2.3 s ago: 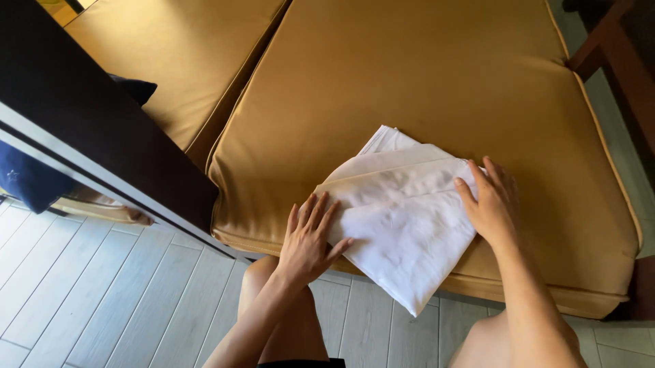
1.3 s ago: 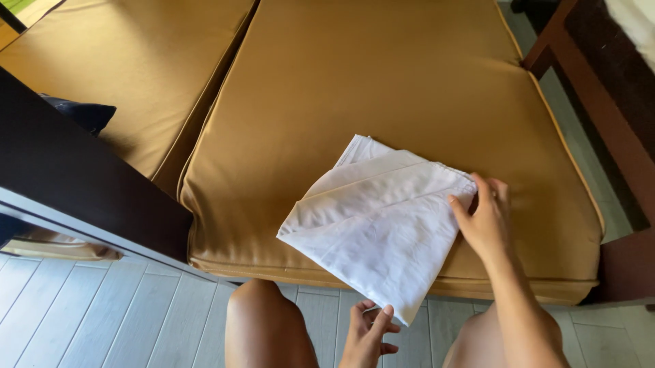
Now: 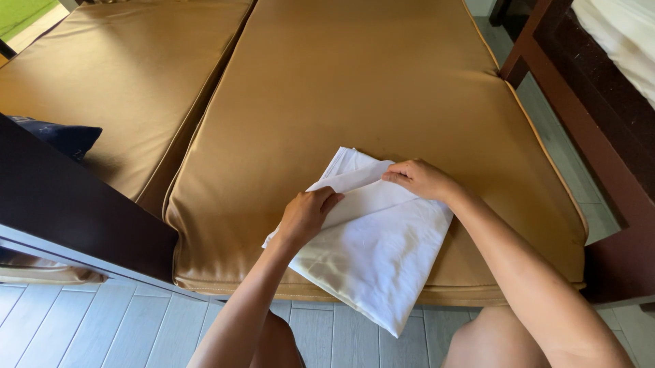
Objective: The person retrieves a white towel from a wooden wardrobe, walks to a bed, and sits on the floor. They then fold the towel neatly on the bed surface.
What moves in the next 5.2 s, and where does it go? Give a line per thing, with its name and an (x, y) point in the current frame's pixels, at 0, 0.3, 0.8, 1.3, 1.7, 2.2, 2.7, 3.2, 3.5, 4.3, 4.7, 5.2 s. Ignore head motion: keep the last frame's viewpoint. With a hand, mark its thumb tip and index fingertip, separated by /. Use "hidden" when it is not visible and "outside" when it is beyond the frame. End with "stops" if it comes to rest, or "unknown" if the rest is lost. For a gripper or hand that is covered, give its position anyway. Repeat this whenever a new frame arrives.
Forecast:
left hand: (338, 198)/(333, 206) (332, 210)/(317, 212) (302, 215)/(294, 219) (345, 228)/(333, 208) (346, 245)/(321, 213) (312, 243)/(283, 217) (310, 230)/(285, 206) (330, 190)/(322, 185) (328, 182)/(319, 189) (336, 192)/(320, 184) (326, 185)/(317, 186) (348, 183)/(340, 179)
right hand: (387, 178)/(396, 189) (388, 185)/(400, 190) (397, 176)/(410, 178) (374, 220)/(372, 197) (375, 220)/(374, 192) (376, 219)/(376, 192) (381, 204)/(379, 186) (378, 174)/(378, 166) (381, 163)/(383, 166) (375, 171)/(380, 166) (381, 166)/(384, 168) (367, 180)/(369, 173)

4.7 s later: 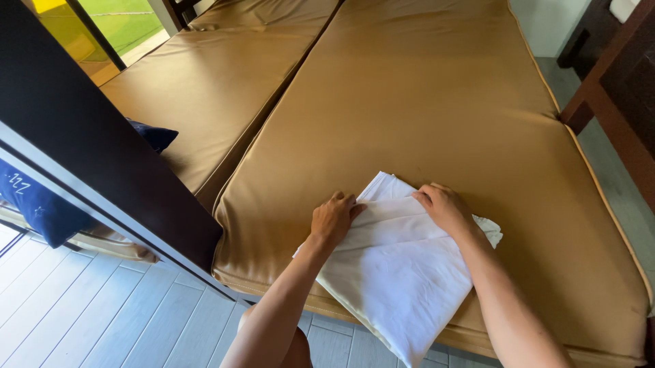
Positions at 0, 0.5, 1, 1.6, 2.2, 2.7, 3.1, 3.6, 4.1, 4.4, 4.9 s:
left hand: (360, 207)/(351, 207) (382, 209)/(375, 204) (381, 211)/(374, 204) (358, 213)/(343, 213) (348, 212)/(343, 205) (357, 213)/(351, 214) (354, 206)/(349, 214) (346, 211)/(338, 208) (390, 255)/(372, 224) (350, 256)/(331, 225) (339, 254)/(317, 228)
right hand: (418, 196)/(420, 199) (401, 208)/(404, 201) (405, 197)/(407, 199) (425, 198)/(428, 190) (425, 202)/(421, 196) (434, 202)/(430, 188) (436, 190)/(433, 187) (427, 191)/(426, 188) (388, 219)/(385, 202) (399, 214)/(399, 197) (400, 235)/(399, 228)

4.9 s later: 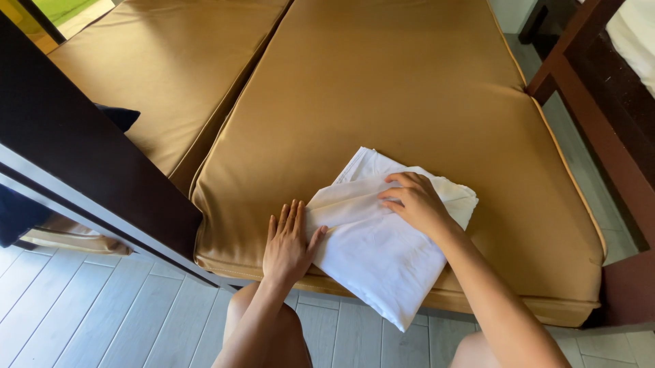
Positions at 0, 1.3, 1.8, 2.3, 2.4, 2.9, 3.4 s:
white folded towel: (381, 232) (381, 232) (382, 233) (382, 232) (382, 232) (380, 232) (382, 255)
left hand: (326, 229)/(301, 205) (327, 227)/(301, 206) (328, 228)/(302, 206) (328, 228)/(301, 206) (328, 229)/(302, 206) (392, 324)/(389, 266) (396, 334)/(413, 306)
right hand: (384, 207)/(382, 201) (380, 207)/(379, 202) (386, 191)/(388, 190) (397, 177)/(399, 182) (411, 169)/(410, 174) (482, 202)/(482, 191) (440, 337)/(420, 328)

